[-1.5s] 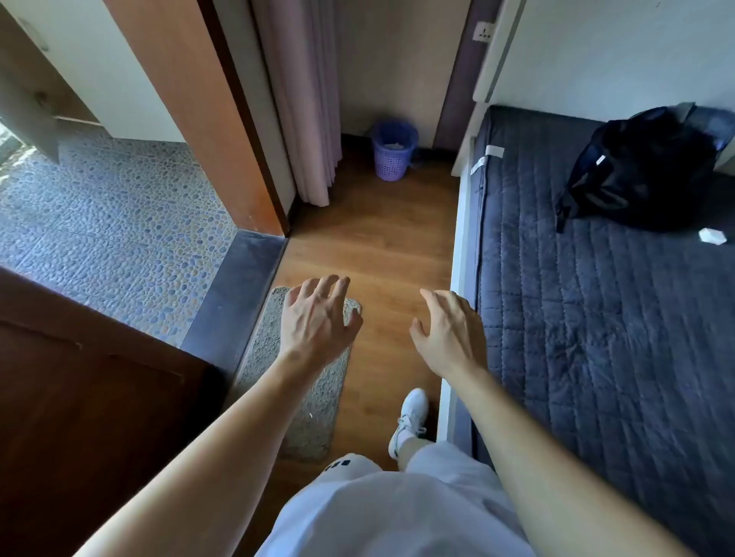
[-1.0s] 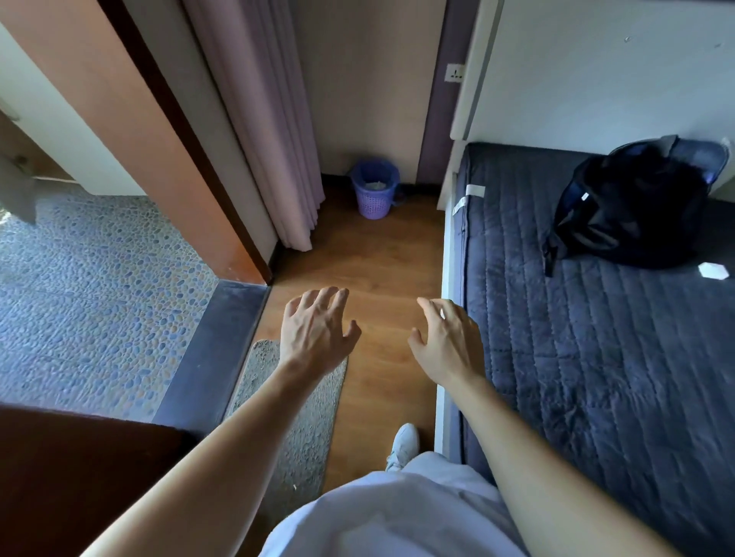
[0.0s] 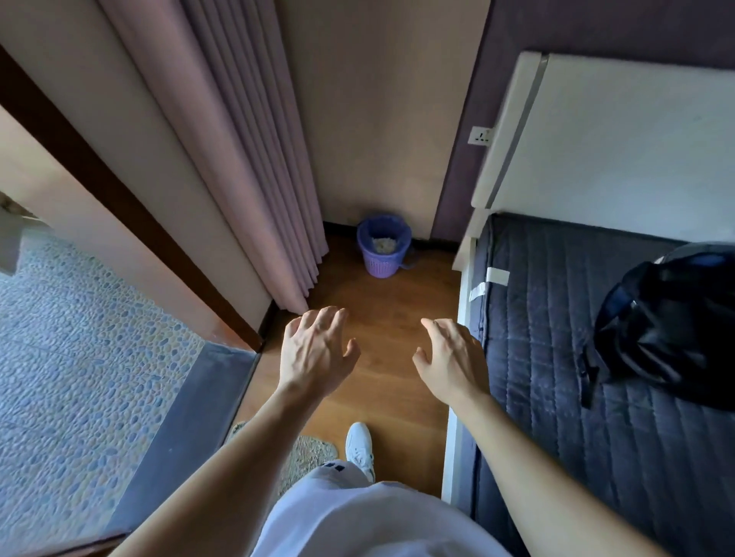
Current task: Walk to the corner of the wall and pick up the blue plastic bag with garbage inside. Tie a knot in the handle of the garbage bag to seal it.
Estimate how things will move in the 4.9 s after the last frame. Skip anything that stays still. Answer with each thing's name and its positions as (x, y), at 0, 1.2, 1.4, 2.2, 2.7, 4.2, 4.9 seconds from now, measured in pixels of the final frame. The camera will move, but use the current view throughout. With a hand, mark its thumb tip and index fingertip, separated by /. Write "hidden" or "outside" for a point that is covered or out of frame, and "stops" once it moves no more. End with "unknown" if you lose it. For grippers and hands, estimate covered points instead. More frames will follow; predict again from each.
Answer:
left hand: (354, 343)/(343, 317) (385, 174)/(378, 161) (384, 166)/(375, 160) (366, 192)/(357, 189) (371, 225)/(366, 225) (392, 259)/(390, 249) (364, 239)/(357, 236)
right hand: (419, 354)/(423, 331) (428, 178)/(431, 164) (422, 177)/(424, 163) (410, 198)/(413, 183) (404, 242)/(407, 232) (410, 219)/(408, 220) (399, 218)/(396, 210)

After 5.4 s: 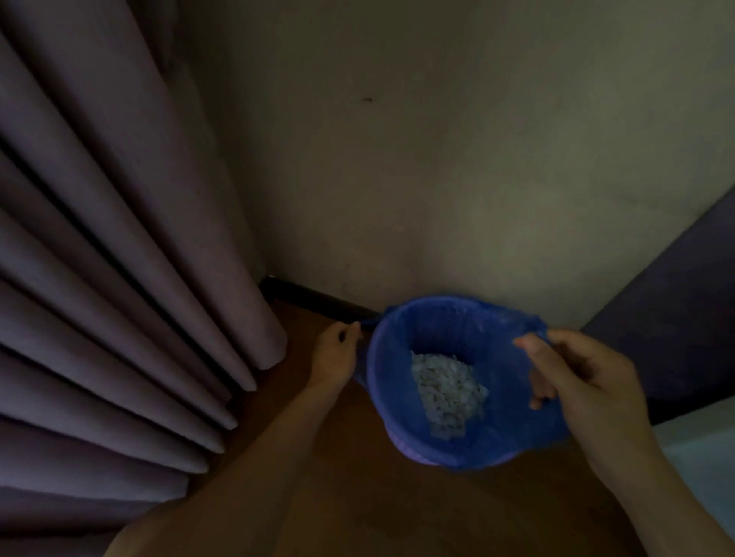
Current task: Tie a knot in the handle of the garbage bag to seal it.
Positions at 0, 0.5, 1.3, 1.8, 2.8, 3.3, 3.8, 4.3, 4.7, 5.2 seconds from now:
blue plastic garbage bag: (457, 382) (467, 382) (489, 409) (501, 400) (462, 383) (471, 387) (475, 402) (469, 421) (482, 416) (478, 413)
left hand: (354, 322)/(360, 343) (409, 288)/(412, 314) (465, 387)/(478, 365) (407, 307)/(407, 330) (417, 323)/(431, 327) (452, 351)/(455, 322) (437, 363)/(441, 344) (446, 377)/(456, 361) (454, 379)/(466, 378) (463, 363)/(481, 333)
right hand: (532, 341)/(516, 354) (506, 332)/(511, 285) (448, 339)/(451, 348) (569, 382)/(570, 329) (517, 309)/(500, 294) (497, 313)/(484, 326) (468, 349)/(458, 339) (454, 389)/(458, 325) (464, 370)/(460, 362) (469, 336)/(469, 336)

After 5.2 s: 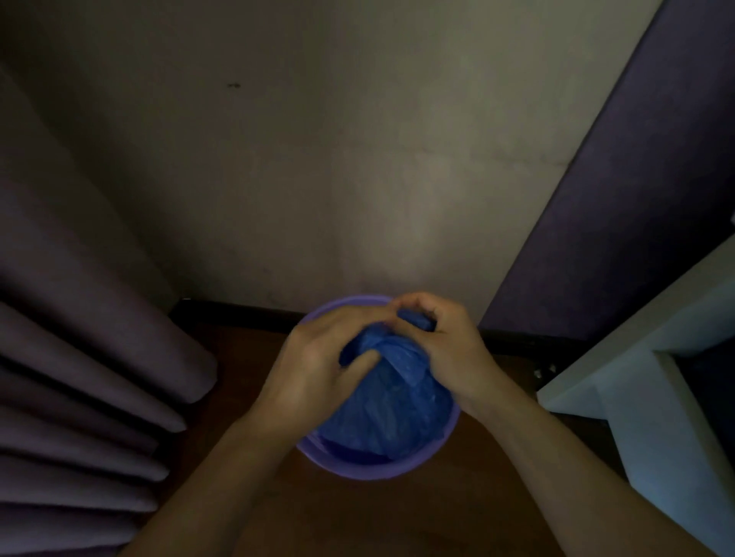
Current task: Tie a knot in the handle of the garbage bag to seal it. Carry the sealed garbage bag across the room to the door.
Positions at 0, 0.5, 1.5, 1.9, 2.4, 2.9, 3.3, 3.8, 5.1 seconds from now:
blue plastic garbage bag: (385, 397) (379, 400) (373, 396) (373, 389) (369, 386) (367, 382) (366, 384) (369, 387) hidden
left hand: (379, 347)/(392, 312) (371, 340)/(377, 348) (363, 321)/(374, 344) (351, 348)/(345, 351) (329, 332)/(310, 360) (291, 294)/(288, 312) (241, 328)/(242, 339) (336, 292)/(340, 319) unknown
right hand: (385, 317)/(384, 318) (382, 352)/(383, 342) (383, 324)/(386, 346) (421, 325)/(408, 340) (452, 290)/(441, 301) (469, 272)/(471, 286) (508, 306)/(501, 312) (408, 289)/(409, 310) unknown

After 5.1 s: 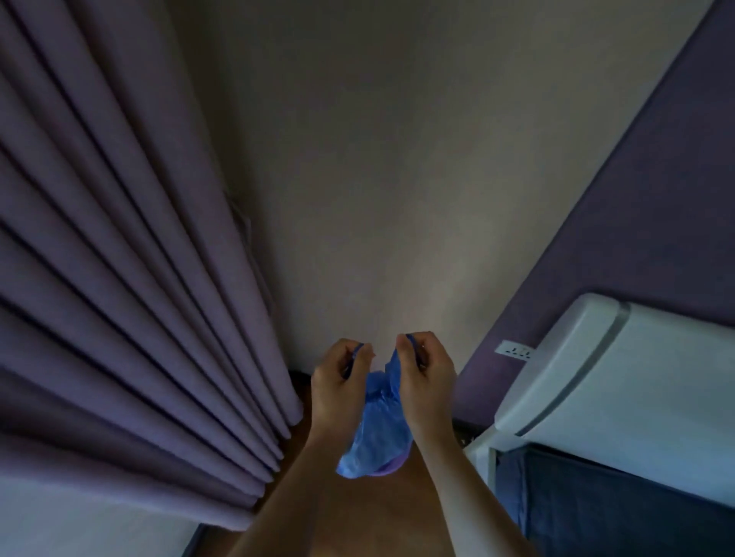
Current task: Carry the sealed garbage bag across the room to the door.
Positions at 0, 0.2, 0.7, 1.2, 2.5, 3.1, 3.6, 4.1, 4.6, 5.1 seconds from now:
blue plastic garbage bag: (378, 428) (355, 457) (293, 482) outside hidden hidden hidden hidden hidden hidden
left hand: (365, 349)/(367, 366) (338, 362)/(342, 381) (240, 400)/(253, 421) outside unknown
right hand: (402, 339)/(399, 355) (378, 355)/(372, 371) (264, 377)/(266, 398) outside unknown

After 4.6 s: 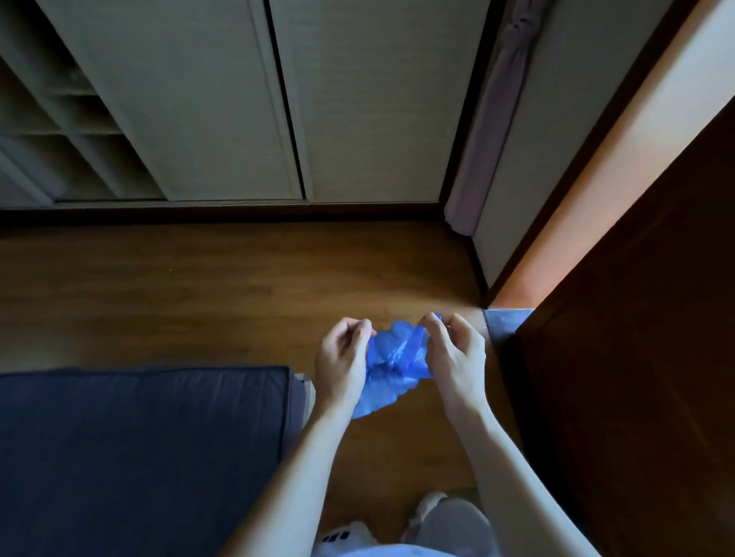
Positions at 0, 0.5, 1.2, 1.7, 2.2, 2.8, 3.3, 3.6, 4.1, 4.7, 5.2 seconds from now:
blue plastic garbage bag: (390, 365) (410, 277) (374, 195) (285, 153) (219, 166) (131, 131) (83, 148) outside outside outside outside
left hand: (366, 324)/(372, 340) (381, 216)/(386, 230) (341, 156)/(347, 167) (252, 132)/(260, 143) (174, 148)/(187, 157) (90, 139)/(104, 137) (20, 145)/(35, 144) outside outside outside outside
right hand: (427, 317)/(429, 343) (426, 202)/(423, 219) (372, 146)/(374, 161) (277, 120)/(280, 130) (199, 128)/(203, 137) (94, 110)/(104, 116) (35, 125)/(46, 133) outside outside outside outside

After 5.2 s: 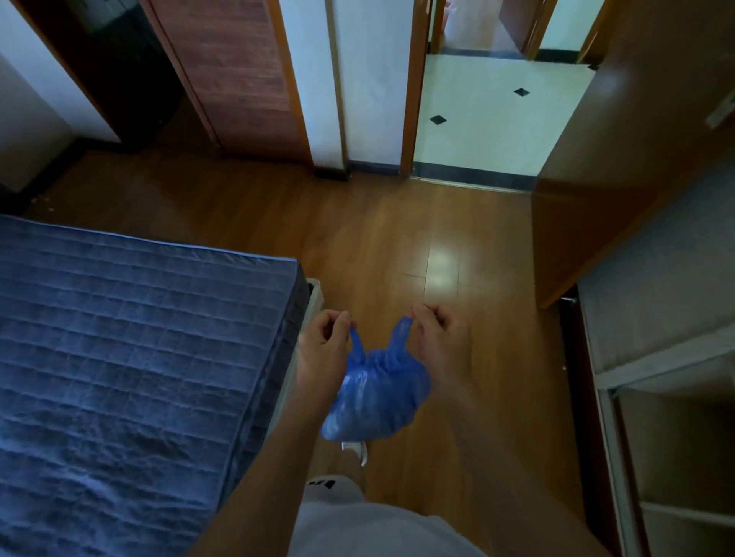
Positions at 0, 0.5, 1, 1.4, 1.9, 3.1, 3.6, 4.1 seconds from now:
blue plastic garbage bag: (377, 393) (340, 207) (343, 176) (385, 98) (385, 65) (349, 17) (355, 44) (360, 98)
left hand: (346, 318)/(356, 332) (318, 179)/(326, 192) (324, 133)/(332, 140) (365, 68)/(373, 76) (366, 43)/(373, 45) outside/(333, 1) (339, 38)/(340, 39) (350, 90)/(350, 91)
right hand: (416, 305)/(409, 319) (368, 179)/(360, 186) (376, 130)/(368, 136) (408, 66)/(402, 71) (407, 38)/(402, 41) (368, 0)/(363, 0) (367, 34)/(366, 37) (369, 89)/(370, 90)

